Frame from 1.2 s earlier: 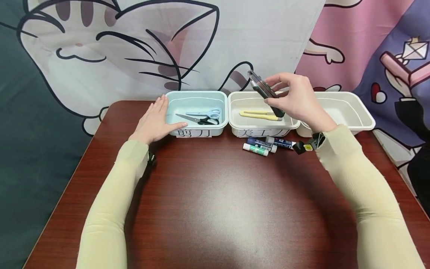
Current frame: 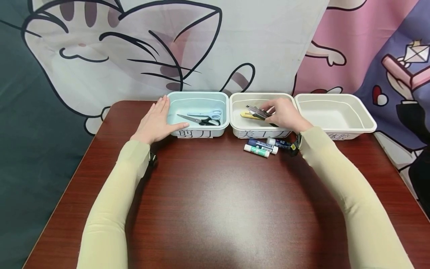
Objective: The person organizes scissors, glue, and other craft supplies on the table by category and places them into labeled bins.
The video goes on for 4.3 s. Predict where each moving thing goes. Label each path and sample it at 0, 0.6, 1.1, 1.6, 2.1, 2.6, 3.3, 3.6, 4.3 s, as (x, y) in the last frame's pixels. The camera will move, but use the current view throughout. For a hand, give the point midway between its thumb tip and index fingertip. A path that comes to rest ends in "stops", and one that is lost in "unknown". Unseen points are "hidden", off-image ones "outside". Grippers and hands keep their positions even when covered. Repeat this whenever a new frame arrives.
black and gray utility knife: (261, 115) (254, 123) stops
right hand: (264, 115) (266, 108) (271, 100) (277, 100) (285, 109) (290, 125) (289, 143) (286, 144) (282, 144)

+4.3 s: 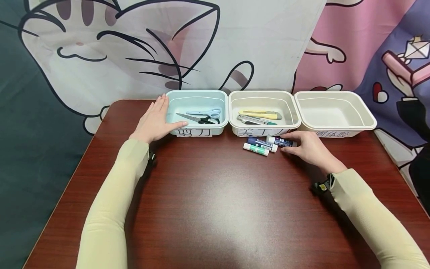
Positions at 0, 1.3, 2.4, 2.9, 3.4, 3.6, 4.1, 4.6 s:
navy glue stick with white cap: (282, 142) (287, 142) (301, 124) (312, 108) (318, 99) (320, 98) (319, 104) (326, 117)
right hand: (281, 143) (287, 143) (301, 126) (312, 110) (318, 100) (320, 99) (321, 103) (329, 106)

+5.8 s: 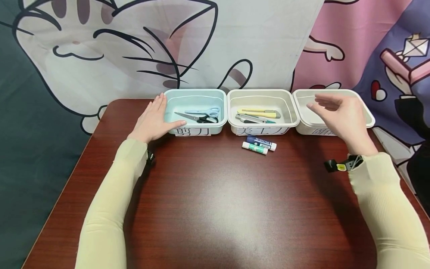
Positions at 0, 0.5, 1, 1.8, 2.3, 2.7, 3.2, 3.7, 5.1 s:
right hand: (312, 100) (305, 104) (293, 110) (279, 124) (272, 137) (271, 139) (266, 141) (266, 142) (269, 140)

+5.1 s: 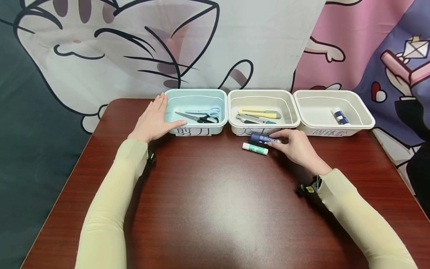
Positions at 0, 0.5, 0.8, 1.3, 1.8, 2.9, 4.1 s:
blue glue stick with blue cap: (266, 140) (267, 139) (268, 139) (271, 133) (276, 127) (307, 104) (334, 94)
right hand: (270, 140) (272, 141) (272, 140) (275, 135) (281, 130) (312, 106) (337, 95)

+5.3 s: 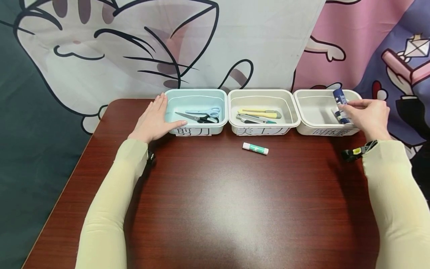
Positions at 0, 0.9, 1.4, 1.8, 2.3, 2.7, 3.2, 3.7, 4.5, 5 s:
blue glue stick with blue cap: (342, 103) (326, 116) stops
right hand: (342, 102) (343, 95) (331, 94) (320, 95) (315, 97) (311, 98) (306, 102) (290, 112) (268, 128) (258, 141)

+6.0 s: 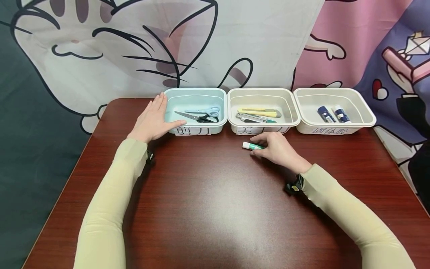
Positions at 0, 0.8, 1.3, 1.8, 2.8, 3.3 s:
green and white glue stick: (255, 147) (255, 147) (257, 146) (262, 140) (278, 126) (294, 117)
right hand: (251, 147) (251, 147) (253, 147) (258, 140) (275, 125) (291, 117)

